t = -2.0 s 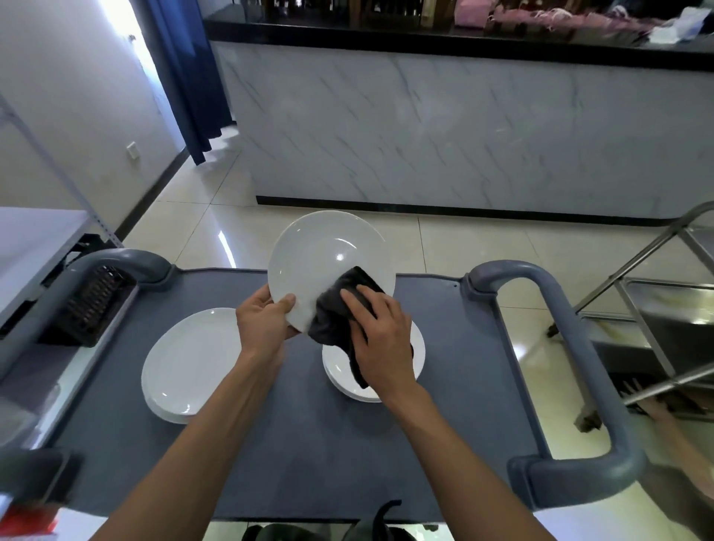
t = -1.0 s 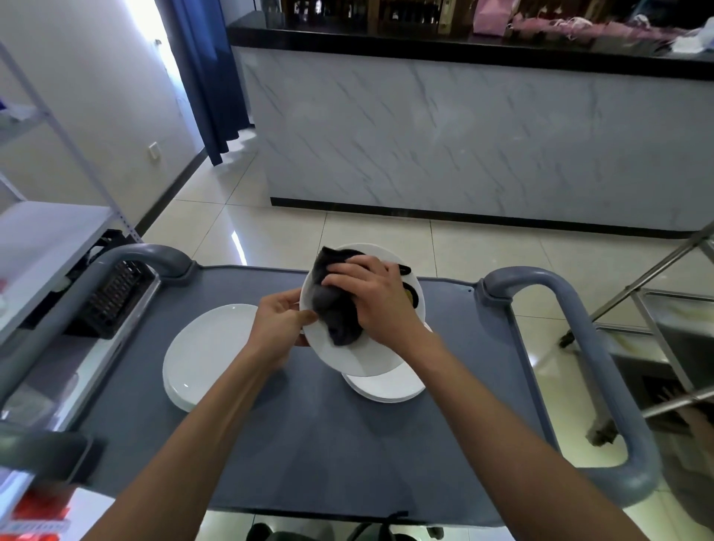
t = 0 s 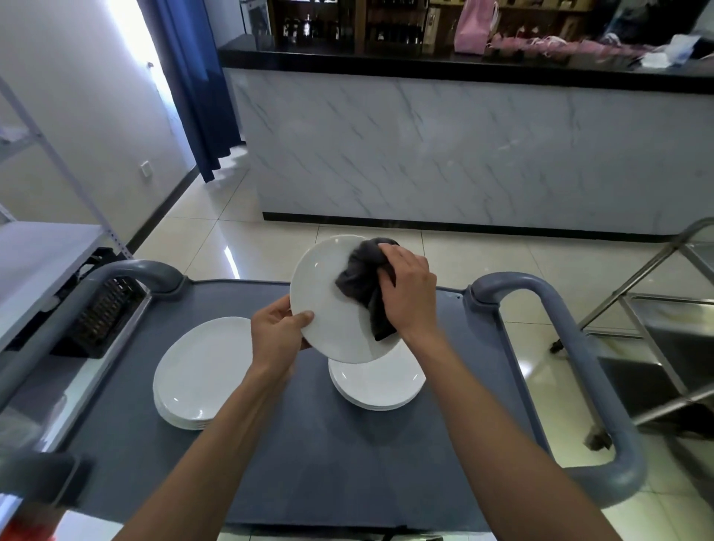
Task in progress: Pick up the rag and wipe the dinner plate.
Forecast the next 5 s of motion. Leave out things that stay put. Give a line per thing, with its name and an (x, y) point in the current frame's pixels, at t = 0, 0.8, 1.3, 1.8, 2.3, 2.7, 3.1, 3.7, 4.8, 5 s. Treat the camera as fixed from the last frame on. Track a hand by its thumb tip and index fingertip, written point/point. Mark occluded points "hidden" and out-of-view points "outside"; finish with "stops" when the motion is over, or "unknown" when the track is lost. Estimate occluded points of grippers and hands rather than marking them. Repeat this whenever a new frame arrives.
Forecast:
dark gray rag: (367, 279) (326, 303) (351, 270) (308, 245) (280, 282) (262, 302) (277, 253) (299, 241) (338, 293) (345, 287)
white dinner plate: (348, 299) (325, 258) (308, 258) (309, 288) (273, 277) (269, 270) (282, 299) (278, 285) (299, 269) (302, 285)
left hand: (310, 316)/(315, 296) (291, 285)/(291, 269) (271, 277)/(269, 257) (268, 295)/(274, 274) (233, 291)/(236, 268) (227, 288)/(229, 267) (238, 299)/(246, 279) (235, 295)/(234, 268) (258, 287)/(256, 266) (258, 293)/(259, 274)
right hand: (384, 269)/(383, 247) (325, 318)/(343, 281) (362, 276)/(369, 245) (317, 246)/(320, 217) (293, 287)/(290, 258) (275, 308)/(273, 282) (288, 251)/(290, 224) (309, 235)/(313, 209) (344, 287)/(365, 259) (352, 282)/(364, 249)

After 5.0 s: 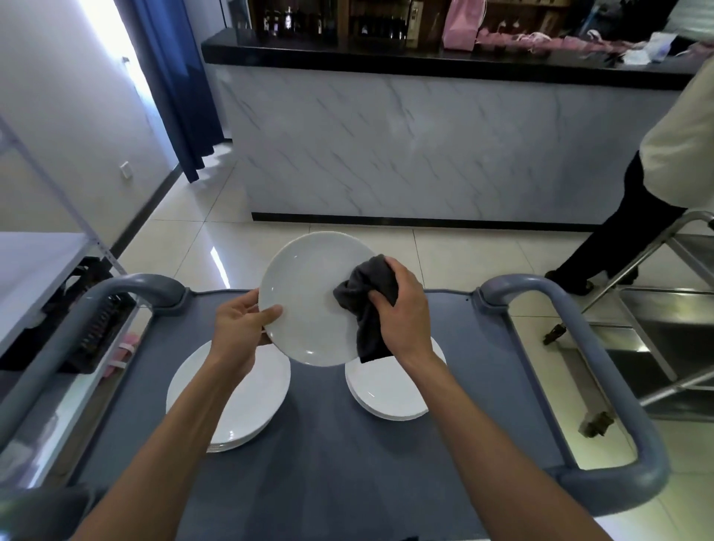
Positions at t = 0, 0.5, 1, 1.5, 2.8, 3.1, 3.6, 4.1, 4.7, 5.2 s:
dark gray rag: (367, 299) (365, 296) (370, 308) (378, 305) (337, 327) (340, 303) (314, 284) (320, 262) (310, 272) (267, 296)
white dinner plate: (324, 299) (337, 322) (333, 323) (338, 308) (321, 311) (332, 315) (320, 321) (302, 297) (257, 254) (251, 257)
left hand: (279, 310)/(278, 289) (294, 314)/(303, 293) (294, 312)/(310, 292) (258, 319)/(279, 334) (296, 311)/(295, 293) (309, 309)/(312, 288) (303, 306)/(308, 286) (273, 302)/(273, 276) (224, 269)/(222, 248) (224, 268)/(224, 249)
right hand: (374, 294)/(385, 259) (374, 292)/(371, 255) (379, 298)/(372, 278) (397, 296)/(392, 282) (343, 318)/(348, 300) (354, 289)/(358, 271) (321, 274)/(321, 252) (329, 240)/(327, 229) (320, 247)/(336, 230) (272, 285)/(296, 258)

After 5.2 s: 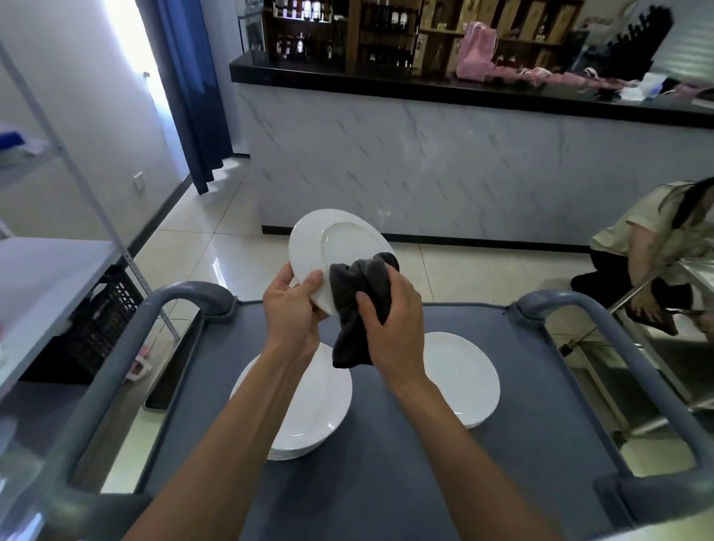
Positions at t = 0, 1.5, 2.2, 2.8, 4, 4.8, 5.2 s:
dark gray rag: (357, 303) (352, 273) (368, 289) (331, 307) (490, 342) (539, 367) (525, 382)
white dinner plate: (343, 265) (361, 317) (334, 278) (336, 272) (447, 320) (462, 355) (447, 373)
left hand: (319, 275)/(315, 257) (331, 311)/(337, 291) (299, 289)/(304, 271) (295, 284)/(302, 267) (434, 319)/(442, 310) (450, 376)/(465, 376) (432, 421)/(454, 410)
right hand: (364, 293)/(384, 267) (355, 249)/(359, 226) (368, 278)/(392, 250) (319, 312)/(350, 271) (497, 338)/(511, 307) (549, 358)/(562, 328) (533, 376)/(542, 344)

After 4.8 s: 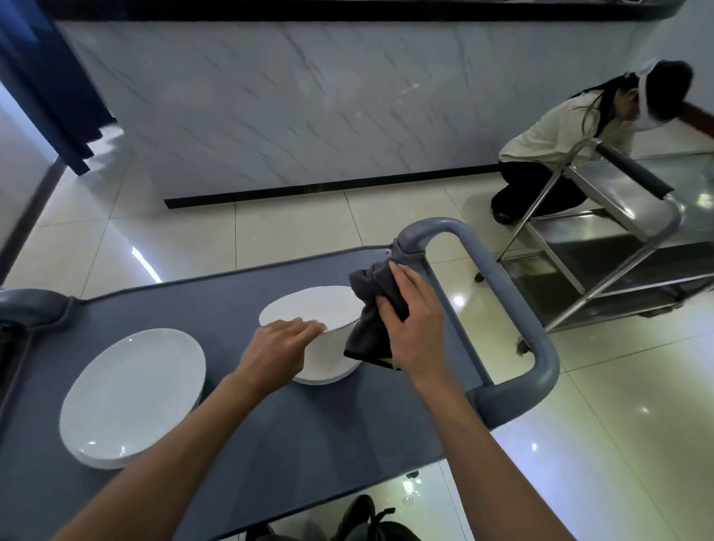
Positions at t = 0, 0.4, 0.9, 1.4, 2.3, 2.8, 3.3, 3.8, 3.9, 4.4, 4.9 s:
dark gray rag: (375, 310) (367, 327) (360, 350) (346, 352) (179, 375) (148, 392) (145, 401) (146, 402) (144, 404) (118, 428) (126, 375)
white dinner plate: (314, 311) (312, 330) (313, 335) stops
white dinner plate: (133, 394) (133, 394) (133, 394) (133, 394) (133, 394) (147, 390) (151, 388) (134, 392) (134, 393) (132, 393) (150, 357)
left hand: (296, 337)/(317, 332) (298, 383)/(318, 366) (305, 381)/(319, 372) (316, 384)/(311, 365) (96, 400)/(79, 384) (94, 404)/(69, 396) (97, 403)/(73, 401) (79, 410)/(55, 413) (71, 412)/(53, 414) (65, 423)/(78, 411) (90, 384)/(101, 370)
right hand: (383, 299)/(395, 264) (374, 319)/(381, 284) (365, 342)/(368, 309) (351, 343)/(352, 311) (184, 365)/(175, 331) (155, 383)/(142, 350) (152, 394)/(139, 362) (153, 395)/(138, 363) (150, 397)/(136, 367) (118, 432)/(113, 401) (127, 373)/(120, 346)

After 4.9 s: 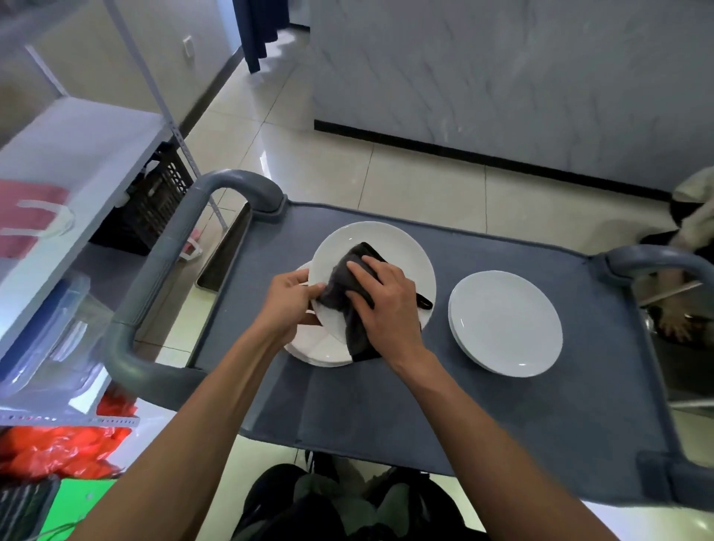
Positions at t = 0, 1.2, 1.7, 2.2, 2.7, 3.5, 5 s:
dark gray rag: (353, 292) (500, 237) (534, 227) (536, 186) (488, 182) (493, 213) (474, 186)
white dinner plate: (371, 284) (518, 182) (519, 186) (525, 211) (523, 218) (497, 167) (490, 215)
left hand: (324, 288)/(337, 280) (462, 208)/(476, 194) (460, 201)/(473, 187) (466, 211)/(482, 197) (462, 216)/(480, 204) (444, 196)/(454, 178) (433, 221)/(445, 204)
right hand: (354, 292)/(355, 265) (505, 238)/(515, 206) (548, 227)/(550, 197) (545, 180)/(558, 147) (500, 175)/(500, 140) (502, 215)/(513, 184) (485, 176)/(490, 140)

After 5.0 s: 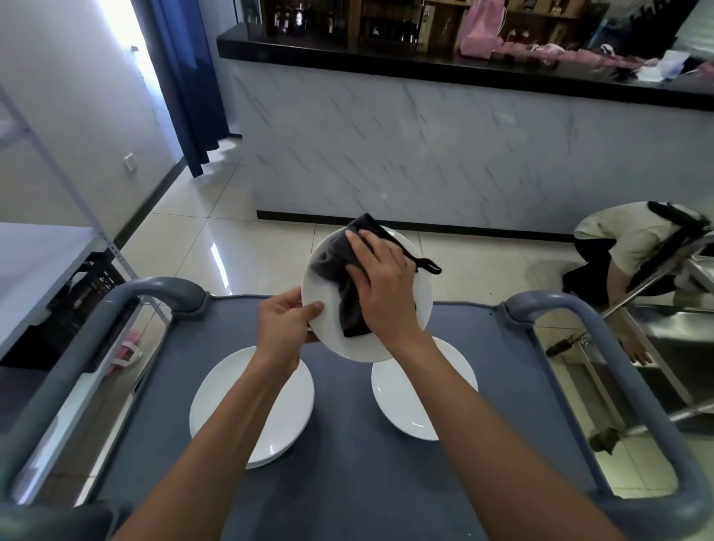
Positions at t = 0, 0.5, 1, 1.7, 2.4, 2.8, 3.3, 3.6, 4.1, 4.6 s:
dark gray rag: (349, 271) (351, 288) (370, 275) (379, 295) (388, 310) (381, 327) (370, 355) (360, 326) (357, 320) (351, 302)
white dinner plate: (367, 293) (340, 280) (345, 293) (344, 305) (353, 307) (341, 315) (334, 296) (344, 312) (363, 320) (367, 329)
left hand: (320, 305)/(327, 289) (293, 299)/(298, 283) (296, 308)/(300, 290) (298, 309)/(299, 294) (285, 311)/(302, 333) (303, 316)/(327, 329) (292, 313)/(301, 301) (314, 319)/(318, 302) (331, 316)/(335, 305) (331, 321)/(337, 301)
right hand: (355, 262)/(355, 233) (358, 279)/(360, 253) (379, 269)/(382, 238) (386, 285)/(398, 255) (415, 297)/(407, 277) (406, 316)/(393, 294) (396, 342)/(367, 311) (368, 321)/(372, 291) (355, 332)/(375, 292) (357, 302)/(360, 269)

